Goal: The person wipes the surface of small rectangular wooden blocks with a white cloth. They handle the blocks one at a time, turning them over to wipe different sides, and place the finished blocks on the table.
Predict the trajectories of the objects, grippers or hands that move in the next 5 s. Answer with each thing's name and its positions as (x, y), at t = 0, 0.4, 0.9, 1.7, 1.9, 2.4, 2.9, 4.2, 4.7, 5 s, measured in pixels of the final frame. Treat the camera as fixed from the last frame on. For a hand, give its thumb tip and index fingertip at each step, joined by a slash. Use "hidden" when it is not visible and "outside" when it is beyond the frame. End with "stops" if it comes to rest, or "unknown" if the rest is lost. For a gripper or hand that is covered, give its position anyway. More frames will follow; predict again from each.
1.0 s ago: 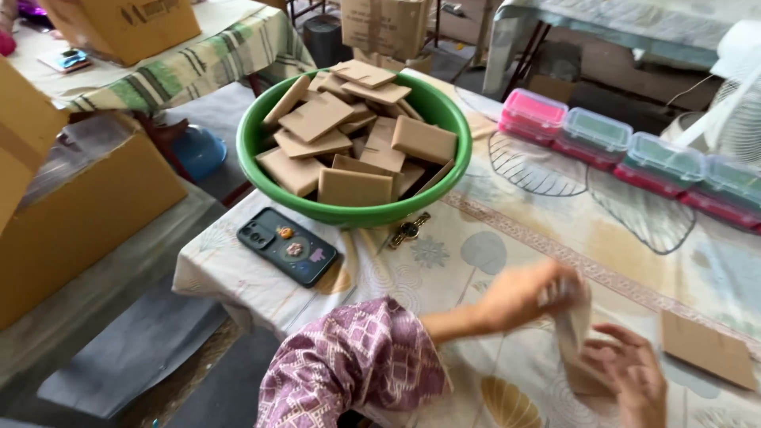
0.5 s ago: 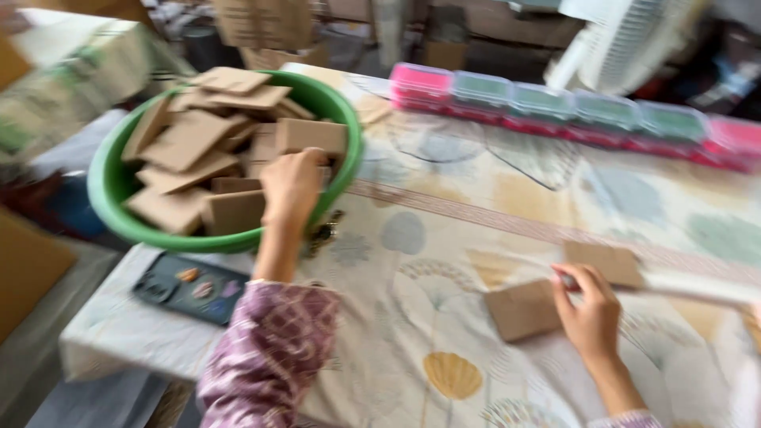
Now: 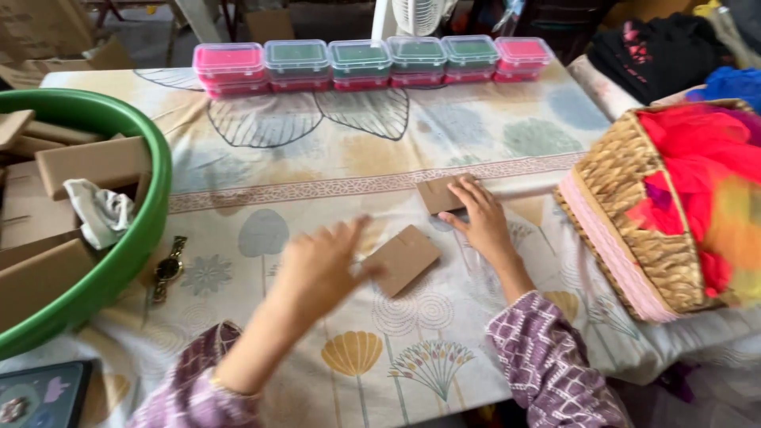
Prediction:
brown rectangular block: (401, 260) (404, 252) (395, 252) (408, 262) (408, 265) (401, 271) hidden (382, 217) (387, 222) (386, 228)
brown rectangular block: (446, 194) (447, 190) (445, 195) (391, 236) (395, 241) (393, 247) (383, 237) (379, 231) (384, 232) (383, 237)
left hand: (382, 269)/(354, 214) (387, 294)/(383, 219) (376, 291)/(368, 210) (390, 280)/(376, 210) (371, 278)/(377, 221) (382, 289)/(382, 223) (365, 271)/(377, 217) (355, 240)/(358, 184) (358, 243)/(359, 227) (356, 246)/(360, 231)
right hand: (439, 217)/(452, 184) (450, 200)/(467, 179) (457, 193)/(470, 177) (407, 228)/(410, 207) (427, 218)/(424, 212) (414, 233)/(417, 219) (411, 241)/(412, 202) (411, 237)/(413, 193) (410, 243)/(407, 219) (407, 251)/(404, 227)

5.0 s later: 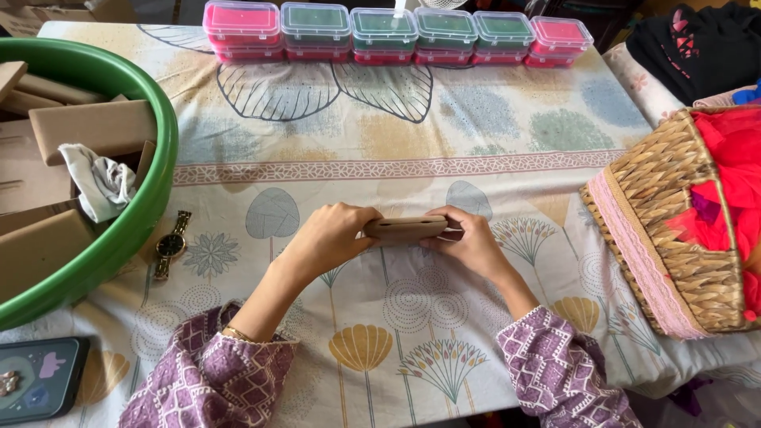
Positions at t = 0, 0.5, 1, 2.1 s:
brown rectangular block: (405, 220) (404, 223) (404, 220) (395, 252)
left hand: (372, 237)/(377, 221) (371, 240)/(379, 222) (370, 237)/(376, 218) (376, 271)/(374, 201)
right hand: (424, 245)/(422, 219) (422, 250)/(418, 224) (425, 246)/(421, 222) (415, 259)/(420, 202)

